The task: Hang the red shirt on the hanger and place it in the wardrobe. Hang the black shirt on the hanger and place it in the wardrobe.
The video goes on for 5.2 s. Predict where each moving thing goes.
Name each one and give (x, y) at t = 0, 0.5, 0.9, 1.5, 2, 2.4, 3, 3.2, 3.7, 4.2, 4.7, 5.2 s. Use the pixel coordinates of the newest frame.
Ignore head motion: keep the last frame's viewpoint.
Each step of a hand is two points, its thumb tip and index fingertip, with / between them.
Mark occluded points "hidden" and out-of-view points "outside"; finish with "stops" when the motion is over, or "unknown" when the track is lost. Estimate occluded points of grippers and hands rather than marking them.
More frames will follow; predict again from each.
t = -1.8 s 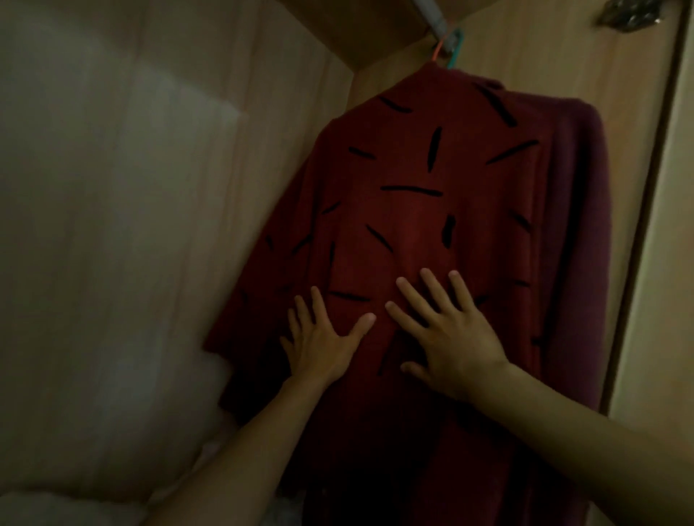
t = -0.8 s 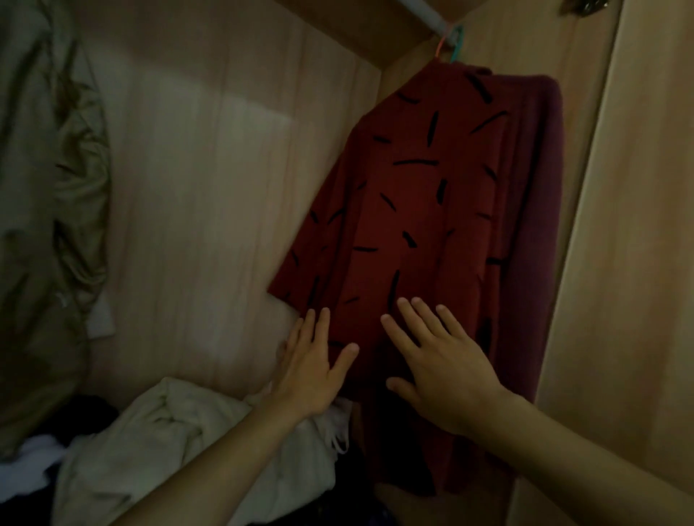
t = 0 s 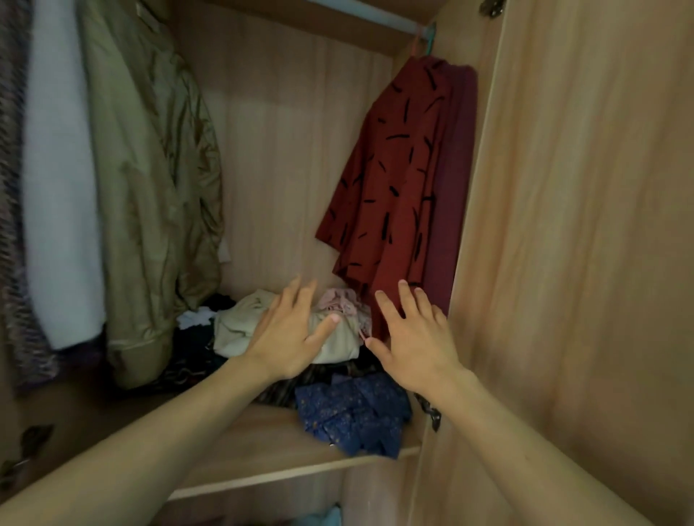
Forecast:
left hand: (337, 315)/(312, 280) (307, 434)/(300, 374) outside/(447, 490) unknown
right hand: (367, 336)/(380, 286) (368, 467)/(400, 390) outside unknown

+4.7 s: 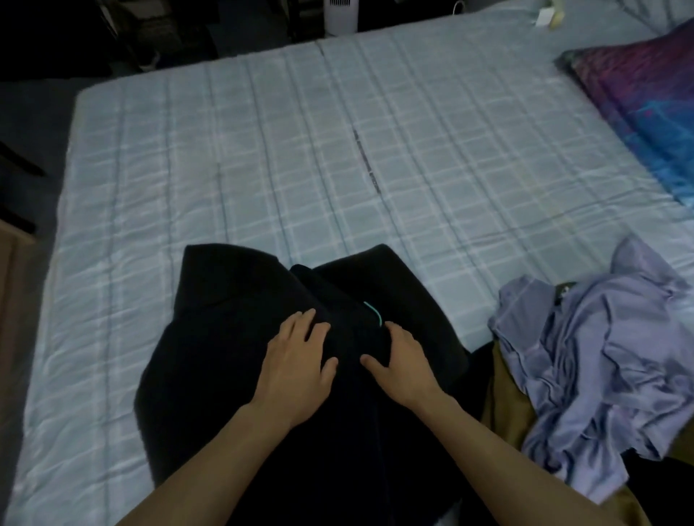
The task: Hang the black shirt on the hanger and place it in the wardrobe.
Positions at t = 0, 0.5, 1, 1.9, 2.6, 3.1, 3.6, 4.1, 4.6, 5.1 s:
black coat on a teal hanger: (320, 423) (320, 423) (312, 428) (293, 498) hidden hidden hidden hidden hidden hidden
left hand: (338, 354)/(328, 316) (326, 352)/(321, 315) (320, 364)/(342, 330) (286, 379)/(314, 360) unknown
right hand: (358, 358)/(386, 323) (339, 371)/(344, 334) (358, 379)/(354, 356) (335, 415)/(341, 424) unknown

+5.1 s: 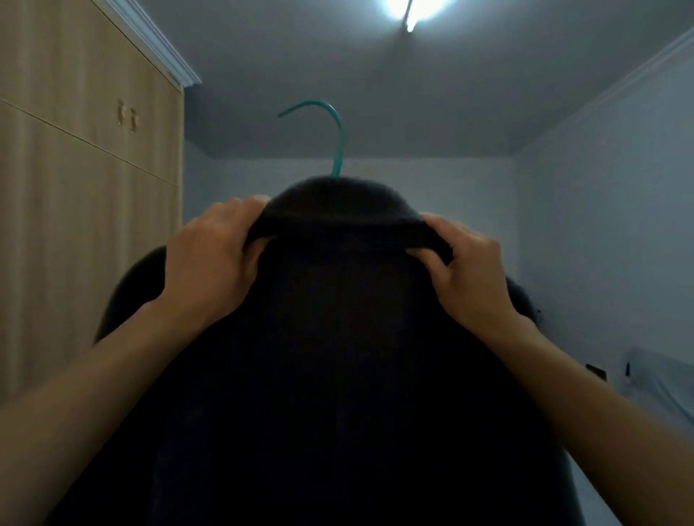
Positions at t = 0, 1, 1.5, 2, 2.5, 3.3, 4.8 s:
black coat on a teal hanger: (336, 401) outside outside outside hidden hidden hidden
left hand: (272, 228)/(270, 204) (258, 425)/(263, 387) (202, 499)/(212, 432) outside outside unknown
right hand: (412, 245)/(415, 219) (412, 477)/(410, 419) outside/(502, 514) outside/(516, 525) outside outside unknown

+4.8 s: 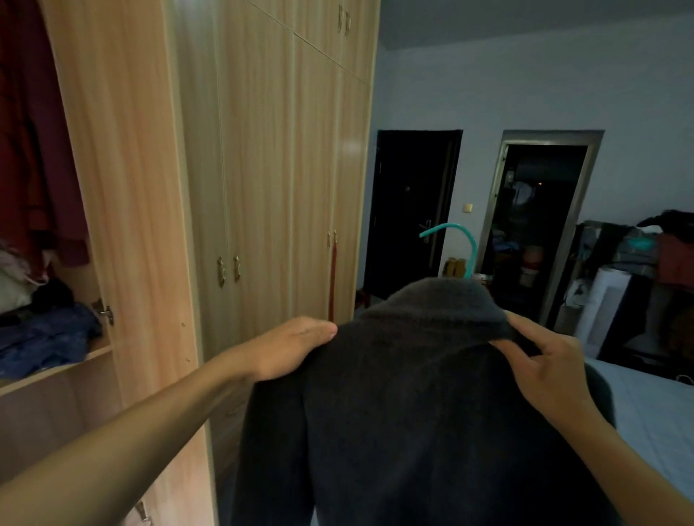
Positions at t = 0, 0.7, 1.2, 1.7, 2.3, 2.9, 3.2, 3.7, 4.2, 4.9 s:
black coat on a teal hanger: (418, 439) (443, 433) (423, 452) (337, 411) (105, 399) outside outside outside outside outside
left hand: (338, 322)/(344, 354) (424, 294)/(412, 304) (424, 349)/(425, 300) (258, 280)/(256, 258) outside outside outside outside outside outside
right hand: (504, 334)/(497, 303) (506, 333)/(511, 304) (490, 339)/(492, 312) (350, 277)/(358, 245) (69, 213)/(72, 176) outside outside outside outside outside

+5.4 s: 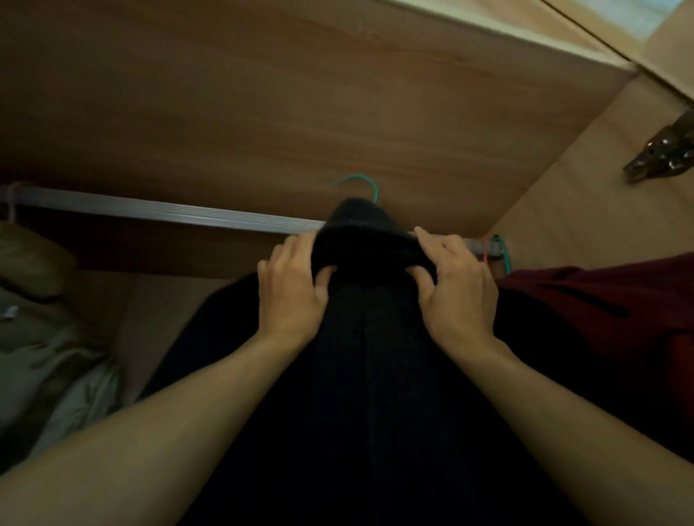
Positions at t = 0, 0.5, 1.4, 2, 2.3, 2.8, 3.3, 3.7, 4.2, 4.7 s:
black coat on a teal hanger: (369, 412) (404, 414) (558, 458) outside stops
left hand: (325, 269)/(318, 238) (369, 293)/(362, 269) (462, 349)/(417, 333) (491, 439)/(429, 403) (508, 512)/(414, 472) outside outside outside outside unknown
right hand: (412, 266)/(418, 229) (440, 286)/(429, 260) (453, 402)/(440, 323) (513, 505)/(477, 413) outside/(501, 485) outside outside unknown

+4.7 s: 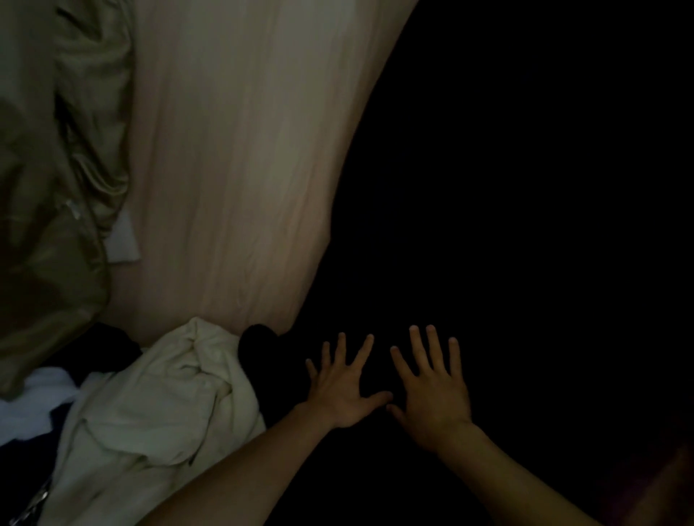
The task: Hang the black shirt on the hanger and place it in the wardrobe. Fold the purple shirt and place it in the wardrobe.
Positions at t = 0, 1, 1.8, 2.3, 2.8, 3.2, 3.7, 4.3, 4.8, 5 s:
left hand: (393, 394)/(370, 333) outside/(316, 457) unknown
right hand: (385, 396)/(395, 336) outside/(384, 450) unknown

